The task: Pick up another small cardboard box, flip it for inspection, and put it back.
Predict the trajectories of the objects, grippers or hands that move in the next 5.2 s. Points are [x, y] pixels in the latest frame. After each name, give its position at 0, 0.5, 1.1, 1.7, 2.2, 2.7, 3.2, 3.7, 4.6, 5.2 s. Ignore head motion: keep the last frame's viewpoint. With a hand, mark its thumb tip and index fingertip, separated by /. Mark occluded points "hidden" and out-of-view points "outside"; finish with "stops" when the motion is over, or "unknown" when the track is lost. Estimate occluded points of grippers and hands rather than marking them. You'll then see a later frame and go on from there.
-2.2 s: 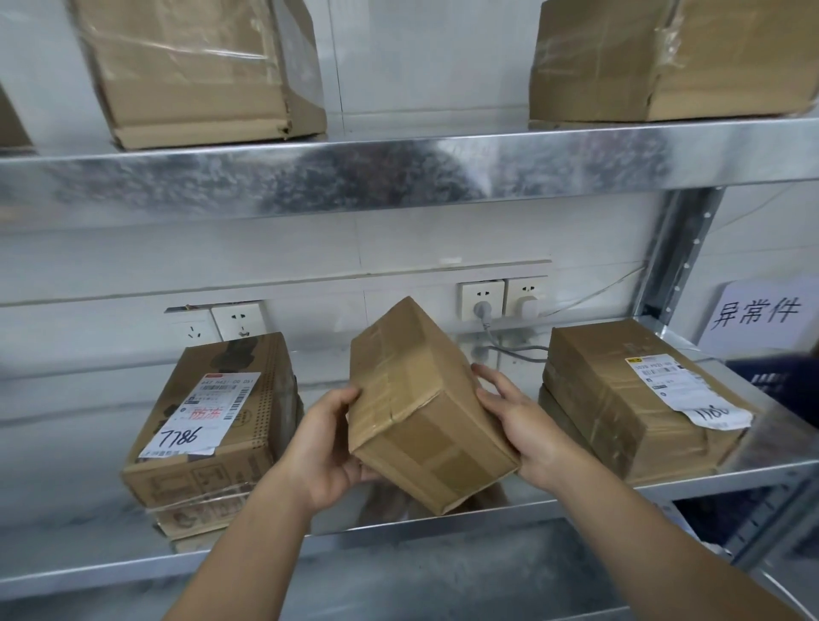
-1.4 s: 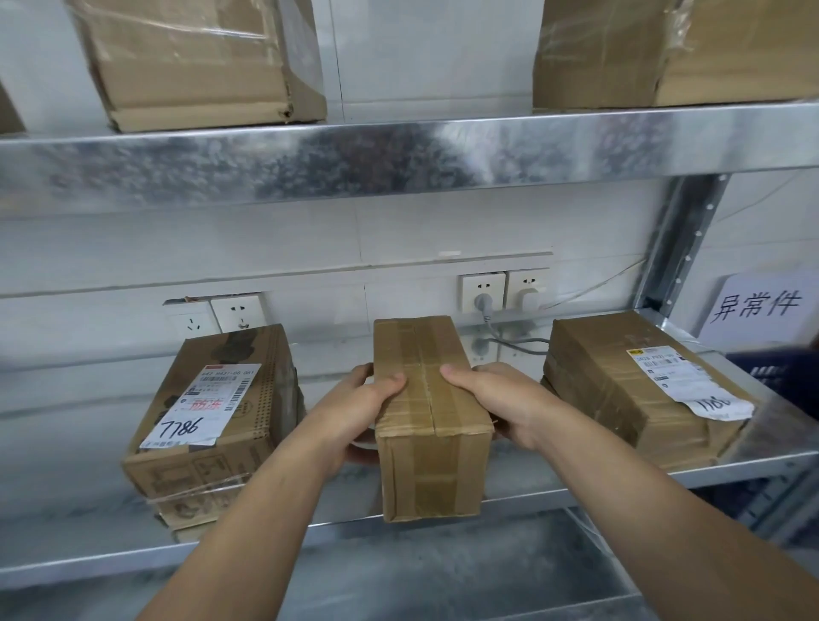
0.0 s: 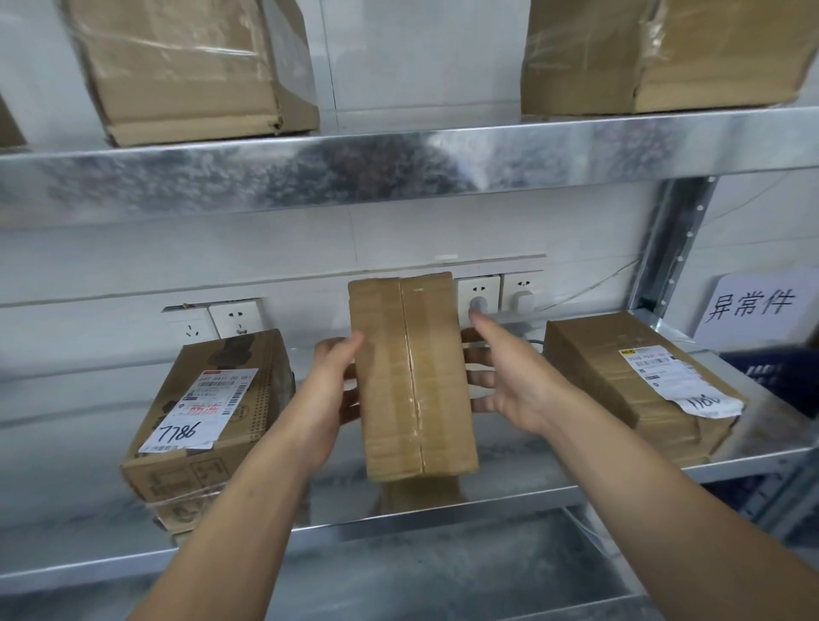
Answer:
small taped cardboard box with white label: [412, 378] [421, 400] [413, 405] [418, 399] [421, 417] [418, 422] [434, 406] [420, 391] stops
left hand: [359, 332]/[368, 342] [376, 334]/[394, 357] [374, 363]/[392, 375] [339, 315]/[375, 333] [393, 371]/[375, 357] [394, 397]/[396, 360] [375, 399]/[395, 422] [365, 390]/[372, 374] [369, 377]/[366, 363] [545, 354]/[540, 324]
right hand: [467, 308]/[444, 334] [438, 319]/[427, 352] [426, 351]/[427, 376] [476, 293]/[454, 332] [430, 360]/[417, 372] [430, 386]/[426, 379] [481, 379]/[462, 371] [476, 356]/[456, 374] [462, 367]/[442, 378] [610, 297]/[592, 288]

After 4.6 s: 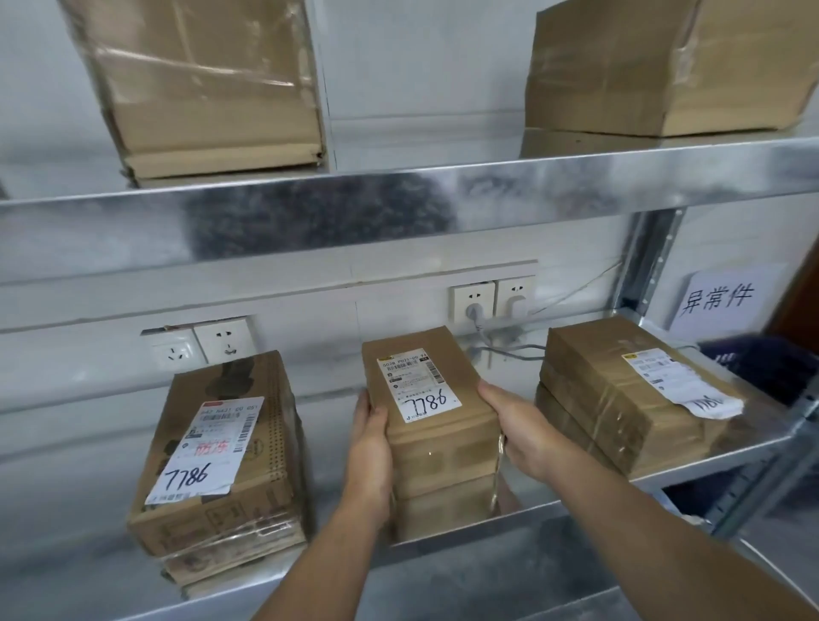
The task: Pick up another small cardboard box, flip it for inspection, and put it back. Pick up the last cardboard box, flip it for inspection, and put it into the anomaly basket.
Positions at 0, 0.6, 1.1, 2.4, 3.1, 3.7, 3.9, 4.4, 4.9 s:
creased cardboard box with peeling yellow-marked label: [636, 388] [636, 388] [636, 388] [648, 391] [652, 366] [656, 365] [660, 363] [663, 341] [673, 358]
left hand: [386, 399]/[378, 383] [567, 368]/[559, 338] [594, 372]/[561, 376] [596, 367]/[626, 382] [585, 343]/[590, 330] [598, 341]/[602, 325] [598, 338]/[598, 325] [583, 321]/[589, 314] [599, 321]/[621, 321]
right hand: [477, 382]/[456, 393] [621, 308]/[601, 298] [669, 349]/[651, 363] [672, 343]/[637, 372] [699, 328]/[669, 340] [682, 336]/[659, 326] [685, 328]/[662, 325] [720, 298]/[692, 316] [720, 298]/[682, 315]

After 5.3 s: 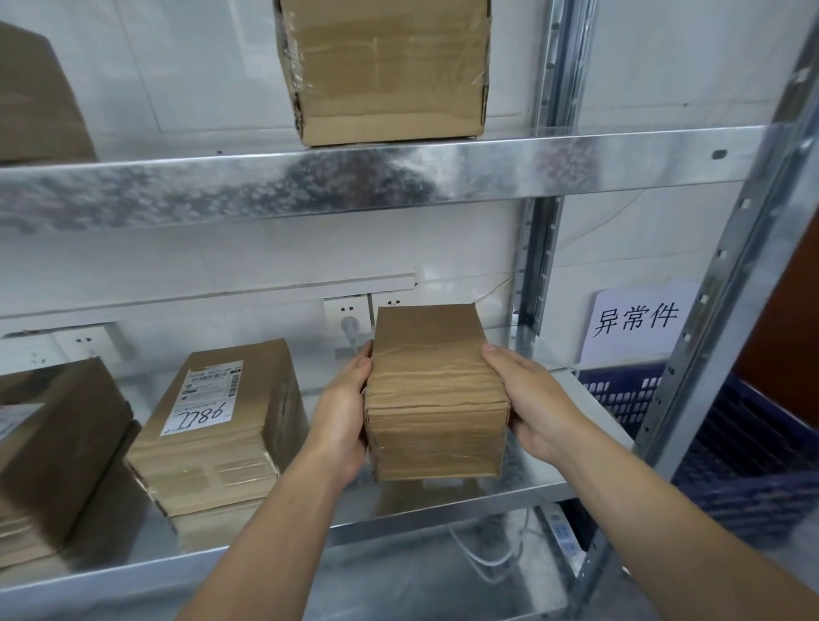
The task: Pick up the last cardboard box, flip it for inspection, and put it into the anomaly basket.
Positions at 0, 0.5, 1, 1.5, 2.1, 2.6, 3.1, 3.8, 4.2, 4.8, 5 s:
creased cardboard box with peeling yellow-marked label: [435, 391] [435, 385] [438, 376] [442, 390] [436, 386] [434, 382] [433, 387] [425, 369] [433, 385] [431, 386] [428, 400]
left hand: [368, 356]/[386, 334] [364, 353]/[384, 339] [363, 361]/[381, 356] [382, 345]/[408, 344] [379, 342]/[394, 324] [374, 338]/[394, 331] [381, 337]/[399, 337] [360, 328]/[386, 332] [377, 343]/[396, 340] [401, 378]/[371, 358] [393, 387]/[388, 387]
right hand: [481, 345]/[466, 350] [484, 346]/[467, 352] [507, 376]/[489, 355] [483, 340]/[443, 371] [476, 353]/[458, 386] [484, 338]/[466, 343] [472, 334]/[457, 339] [495, 315]/[468, 335] [470, 327]/[459, 345] [486, 386]/[482, 355] [490, 403]/[468, 385]

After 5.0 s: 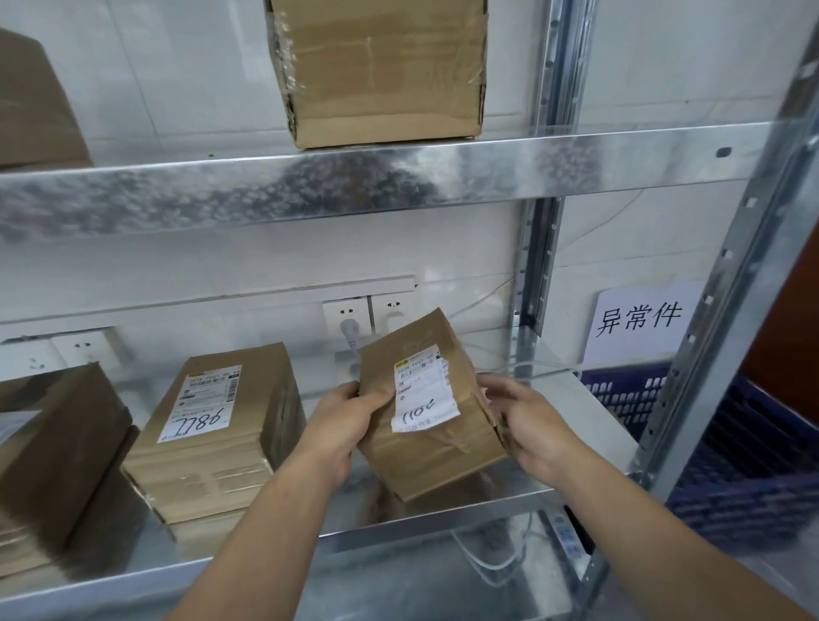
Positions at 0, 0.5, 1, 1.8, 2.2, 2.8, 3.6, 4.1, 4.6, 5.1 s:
creased cardboard box with peeling yellow-marked label: [429, 405] [443, 425] [442, 427] [436, 394] [433, 403] [432, 391] [438, 406] [441, 422] [437, 429] [440, 419]
left hand: [393, 392]/[388, 391] [408, 401]/[396, 410] [407, 411]/[402, 415] [356, 316]/[383, 367] [391, 345]/[392, 371] [382, 338]/[384, 358] [391, 377]/[394, 376] [403, 395]/[398, 397] [401, 407]/[398, 407] [369, 386]/[379, 403]
right hand: [492, 407]/[469, 389] [460, 394]/[464, 404] [463, 402]/[467, 405] [495, 303]/[479, 344] [459, 336]/[461, 369] [460, 327]/[462, 360] [463, 361]/[459, 378] [455, 385]/[458, 398] [453, 395]/[453, 410] [466, 390]/[458, 404]

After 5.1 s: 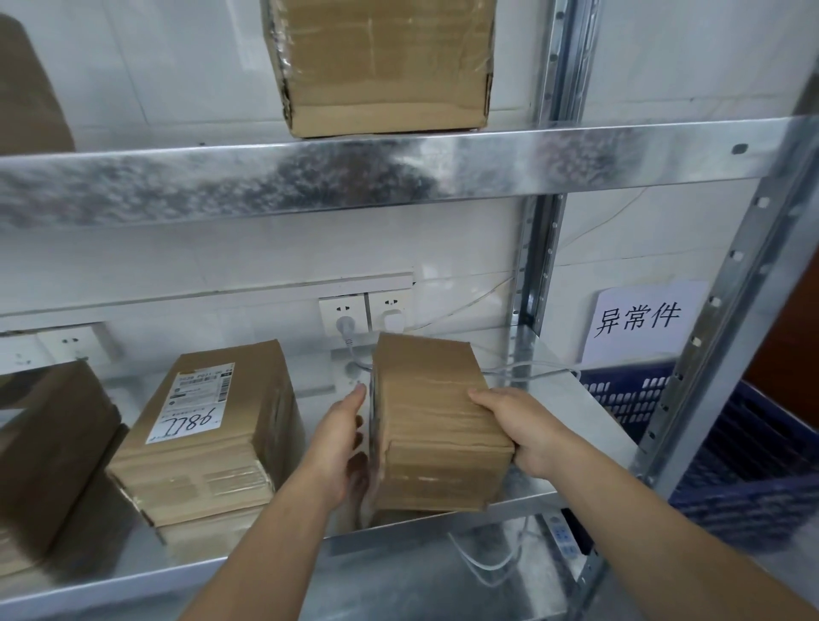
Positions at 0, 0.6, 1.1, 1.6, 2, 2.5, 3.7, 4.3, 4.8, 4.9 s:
creased cardboard box with peeling yellow-marked label: [438, 420] [432, 427] [435, 429] [419, 380] [424, 368] [424, 387] [422, 374] [416, 368] [430, 389] [434, 398]
left hand: [366, 386]/[375, 403] [399, 382]/[398, 370] [403, 385]/[404, 373] [365, 332]/[374, 337] [388, 334]/[401, 343] [409, 343]/[408, 348] [396, 394]/[397, 337] [351, 374]/[361, 355] [380, 394]/[378, 362] [383, 398]/[382, 371]
right hand: [465, 390]/[457, 405] [437, 366]/[430, 393] [433, 391]/[437, 408] [479, 312]/[454, 339] [452, 324]/[436, 348] [434, 337]/[431, 362] [493, 309]/[456, 334] [475, 374]/[460, 347] [481, 368]/[456, 374] [482, 376]/[458, 378]

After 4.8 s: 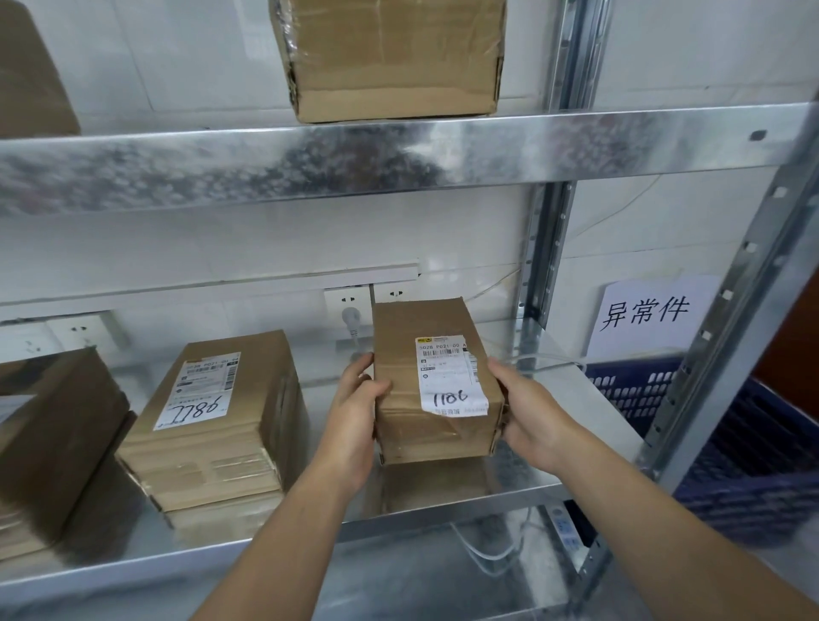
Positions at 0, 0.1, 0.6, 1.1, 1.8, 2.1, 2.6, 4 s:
creased cardboard box with peeling yellow-marked label: [435, 380] [439, 389] [437, 403] [446, 380] [630, 318] outside hidden outside
left hand: [384, 384]/[383, 353] [387, 388]/[387, 362] [388, 389]/[388, 374] [395, 366]/[406, 345] [539, 313]/[541, 274] outside unknown
right hand: [486, 359]/[461, 366] [487, 368]/[463, 369] [487, 365]/[462, 382] [498, 329]/[474, 368] [742, 238]/[676, 291] outside unknown

